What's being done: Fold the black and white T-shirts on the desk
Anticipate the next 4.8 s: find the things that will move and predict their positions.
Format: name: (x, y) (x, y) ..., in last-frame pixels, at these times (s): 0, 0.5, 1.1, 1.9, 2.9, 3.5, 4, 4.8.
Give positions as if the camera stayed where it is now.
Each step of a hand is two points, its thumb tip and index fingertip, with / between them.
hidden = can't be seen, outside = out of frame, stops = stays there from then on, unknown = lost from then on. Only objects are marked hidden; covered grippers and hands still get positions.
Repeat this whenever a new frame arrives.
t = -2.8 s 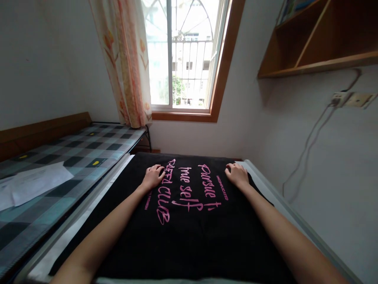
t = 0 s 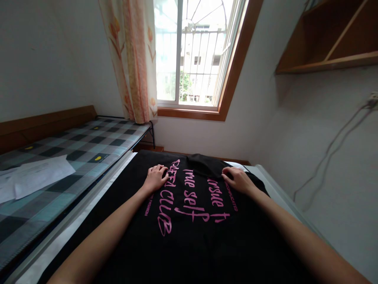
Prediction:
left hand: (168, 174)/(168, 170) (168, 174)/(169, 170) (169, 172)/(168, 169) (206, 157)/(204, 155) (202, 156)/(200, 151) (223, 178)/(220, 167) (223, 180)/(219, 167) (202, 175)/(199, 168)
right hand: (222, 175)/(220, 175) (200, 168)/(198, 168) (229, 179)/(225, 170) (236, 173)/(232, 167) (239, 168)/(237, 162) (228, 164)/(225, 159) (221, 167)/(224, 161) (236, 166)/(238, 162)

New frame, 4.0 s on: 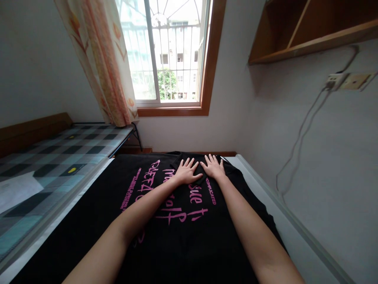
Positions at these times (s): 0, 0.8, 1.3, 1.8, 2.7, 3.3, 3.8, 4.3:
black T-shirt with pink lettering: (168, 200) (165, 201) (164, 202) (164, 202) (160, 204) (160, 204) (159, 206) (160, 207)
left hand: (202, 175)/(199, 162) (181, 173)/(179, 165) (182, 174)/(181, 167) (186, 180)/(188, 170) (164, 196)/(169, 186) (171, 262)/(171, 255) outside outside
right hand: (201, 162)/(205, 155) (215, 158)/(217, 154) (214, 160)/(214, 153) (198, 163)/(200, 157) (212, 193)/(212, 193) outside outside outside

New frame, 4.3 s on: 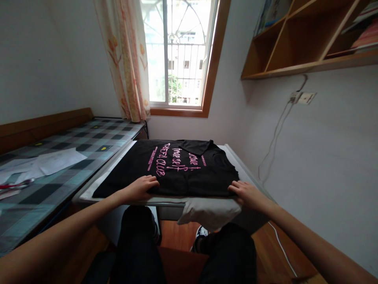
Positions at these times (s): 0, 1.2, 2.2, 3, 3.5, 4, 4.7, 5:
left hand: (150, 193)/(158, 190) (127, 152)/(125, 155) (128, 155)/(125, 156) (127, 156)/(124, 154) (164, 159)/(168, 153) (174, 155)/(171, 157) (180, 155)/(174, 157) (178, 154)/(175, 157)
right hand: (240, 196)/(229, 192) (222, 160)/(222, 162) (224, 160)/(227, 162) (224, 161)/(227, 162) (222, 157)/(224, 161) (223, 159)/(224, 162) (223, 159)/(225, 162) (241, 150)/(240, 153)

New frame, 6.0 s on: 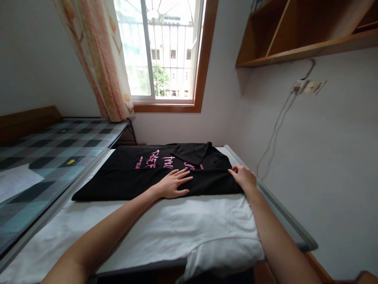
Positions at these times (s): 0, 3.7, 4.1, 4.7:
right hand: (231, 169)/(232, 170) (219, 180)/(217, 172) stops

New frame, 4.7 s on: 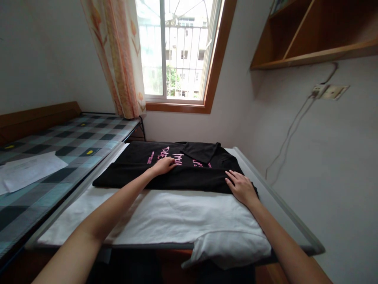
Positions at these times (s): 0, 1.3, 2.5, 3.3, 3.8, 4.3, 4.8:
left hand: (175, 165)/(174, 166) (159, 162)/(155, 165) (120, 185)/(124, 184) (162, 174)/(165, 164) (163, 173)/(164, 163) (129, 169)/(124, 161) (126, 170)/(124, 163)
right hand: (226, 179)/(225, 172) (232, 169)/(233, 170) (252, 189)/(248, 186) (207, 176)/(204, 168) (207, 178)/(206, 168) (225, 178)/(227, 168) (226, 178)/(227, 168)

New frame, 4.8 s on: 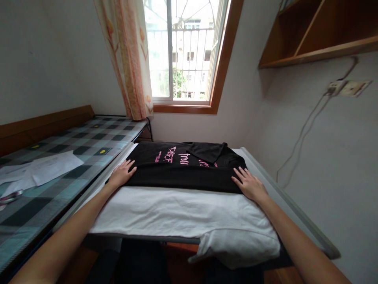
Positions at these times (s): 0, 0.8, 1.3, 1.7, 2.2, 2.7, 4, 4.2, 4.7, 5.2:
left hand: (136, 168)/(134, 162) (136, 169)/(134, 162) (137, 168)/(135, 162) (136, 168)/(135, 162) (136, 168)/(135, 162) (135, 166)/(135, 163) (154, 138)/(155, 139) (147, 139)/(148, 139) (136, 154)/(139, 153) (132, 158)/(134, 157)
right hand: (233, 178)/(234, 169) (226, 152)/(228, 155) (222, 143)/(229, 139) (225, 140)/(226, 140) (224, 144)/(222, 143) (225, 160)/(224, 160) (233, 155)/(231, 154) (232, 156)/(230, 153) (236, 161)/(233, 159) (240, 164)/(238, 161)

